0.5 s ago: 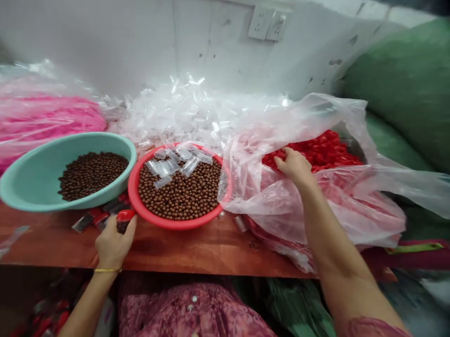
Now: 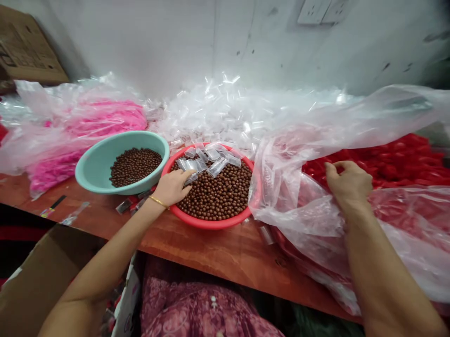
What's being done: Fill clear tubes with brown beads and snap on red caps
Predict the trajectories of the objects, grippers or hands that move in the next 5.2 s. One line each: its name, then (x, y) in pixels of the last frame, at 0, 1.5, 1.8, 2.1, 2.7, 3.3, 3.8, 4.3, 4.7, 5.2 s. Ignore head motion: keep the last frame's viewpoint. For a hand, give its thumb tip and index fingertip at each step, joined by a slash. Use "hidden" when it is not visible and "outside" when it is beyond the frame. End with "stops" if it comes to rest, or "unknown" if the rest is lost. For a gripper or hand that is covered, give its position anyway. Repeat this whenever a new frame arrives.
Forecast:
clear plastic tube: hidden (218, 182) (210, 176) (211, 187) (209, 193) (209, 191) (202, 197) (198, 194) (201, 193) (211, 205)
red cap: hidden (350, 173) (359, 163) (246, 164) (215, 185) (213, 184) (205, 192) (202, 189) (204, 189) (219, 203)
left hand: (190, 185)/(191, 172) (220, 186)/(222, 185) (216, 182)/(217, 175) (217, 194)/(217, 189) (214, 200)/(212, 199) (215, 198)/(211, 199) (211, 203)/(204, 201) (207, 202)/(204, 197) (207, 200)/(204, 197) (214, 215)/(212, 212)
right hand: (327, 165)/(332, 166) (356, 163)/(348, 168) (361, 166)/(365, 165) (255, 173)/(250, 163) (221, 191)/(215, 187) (223, 189)/(213, 179) (214, 201)/(202, 183) (212, 201)/(199, 181) (215, 202)/(200, 182) (216, 162)/(201, 169)

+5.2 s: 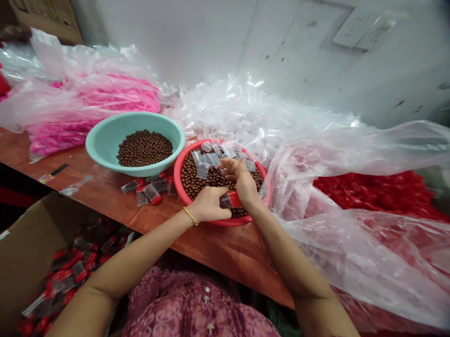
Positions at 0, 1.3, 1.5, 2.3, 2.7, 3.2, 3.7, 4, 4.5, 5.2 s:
clear plastic tube: hidden (205, 168) (209, 170) (228, 179) (229, 192) (220, 185) (220, 189) (217, 188) (216, 179) (218, 187)
red cap: hidden hidden hidden hidden (269, 166) (228, 178) (235, 175) (227, 182) (232, 168) (229, 169)
red cap: hidden hidden hidden hidden hidden hidden (242, 162) (249, 182) (245, 181) (239, 179)
left hand: (227, 210)/(226, 207) (208, 172)/(198, 167) (206, 175)/(203, 175) (233, 186)/(231, 177) (232, 197)/(231, 189) (224, 188)/(224, 186) (229, 195)/(227, 188) (230, 195)/(230, 182) (228, 184)/(224, 179) (227, 196)/(225, 188)

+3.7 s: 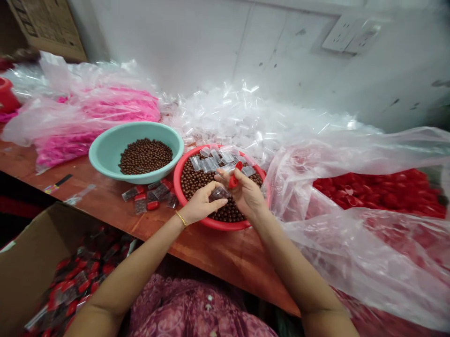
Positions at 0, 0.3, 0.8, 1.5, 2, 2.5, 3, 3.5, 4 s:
clear plastic tube: (219, 194) (216, 193) (214, 184) (217, 192) (220, 195) (216, 192) (220, 201) (220, 205) (162, 200)
red cap: (233, 180) (225, 187) (229, 173) (227, 174) (224, 181) (224, 185) (227, 199) (228, 203) (170, 195)
red cap: (238, 167) (246, 186) (242, 185) (237, 184) (236, 186) hidden hidden hidden hidden
left hand: (228, 200)/(226, 192) (228, 199)/(228, 187) (226, 188)/(222, 183) (226, 200)/(224, 192) (224, 207)/(224, 200) (225, 199)/(225, 192) (221, 209)/(218, 207) (223, 212)/(221, 210) (174, 200)/(170, 194)
right hand: (232, 168)/(227, 175) (227, 180)/(230, 185) (232, 182)/(223, 181) (226, 184)/(222, 179) (227, 187)/(222, 188) (230, 191)/(220, 180) (232, 206)/(226, 194) (222, 172)/(210, 168) (283, 184)/(263, 181)

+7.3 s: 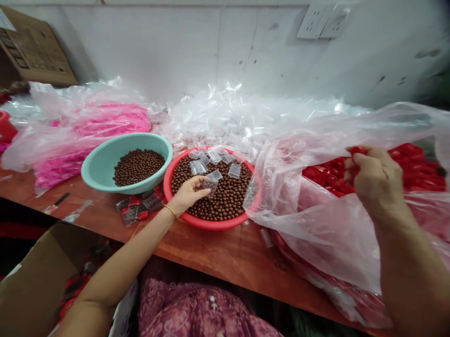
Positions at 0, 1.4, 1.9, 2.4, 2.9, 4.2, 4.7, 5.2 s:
clear plastic tube: (210, 184) (202, 191) (202, 188) (204, 191) (203, 191) (102, 233) hidden hidden
red cap: (357, 151) (211, 182) (214, 180) (211, 186) (209, 187) (108, 227) hidden hidden
left hand: (215, 191)/(212, 182) (211, 193)/(210, 190) (214, 192)/(210, 188) (216, 199)/(209, 192) (213, 199)/(209, 193) (111, 227)/(103, 235) (161, 197)/(163, 200) (213, 185)/(208, 180)
right hand: (348, 158)/(337, 152) (218, 189)/(225, 193) (222, 190)/(212, 177) (220, 195)/(209, 178) (216, 194)/(208, 183) (316, 182)/(326, 176) unknown

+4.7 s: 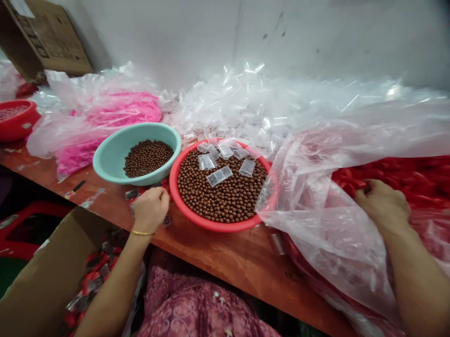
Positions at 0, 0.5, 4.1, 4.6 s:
red cap: hidden hidden (275, 165) (232, 181)
left hand: (165, 192)/(168, 195) (221, 182)/(216, 176) (217, 192)/(216, 187) (220, 199)/(219, 188)

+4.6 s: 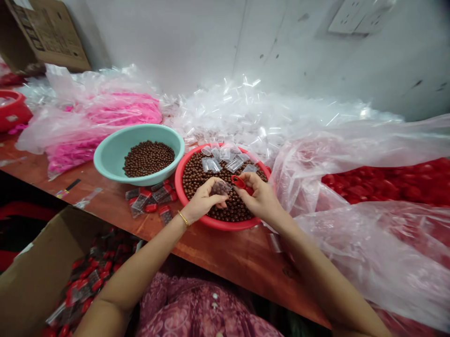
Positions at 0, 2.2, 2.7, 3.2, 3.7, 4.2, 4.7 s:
clear plastic tube: hidden hidden hidden hidden (224, 180) (224, 191) (220, 189)
red cap: hidden hidden hidden hidden (408, 180) (263, 176) (245, 176)
left hand: (228, 198)/(226, 188) (109, 258)/(105, 258) (204, 165)/(210, 164) (211, 183)/(208, 188) (227, 185)/(230, 179) (231, 201)/(228, 192) (221, 193)/(222, 194)

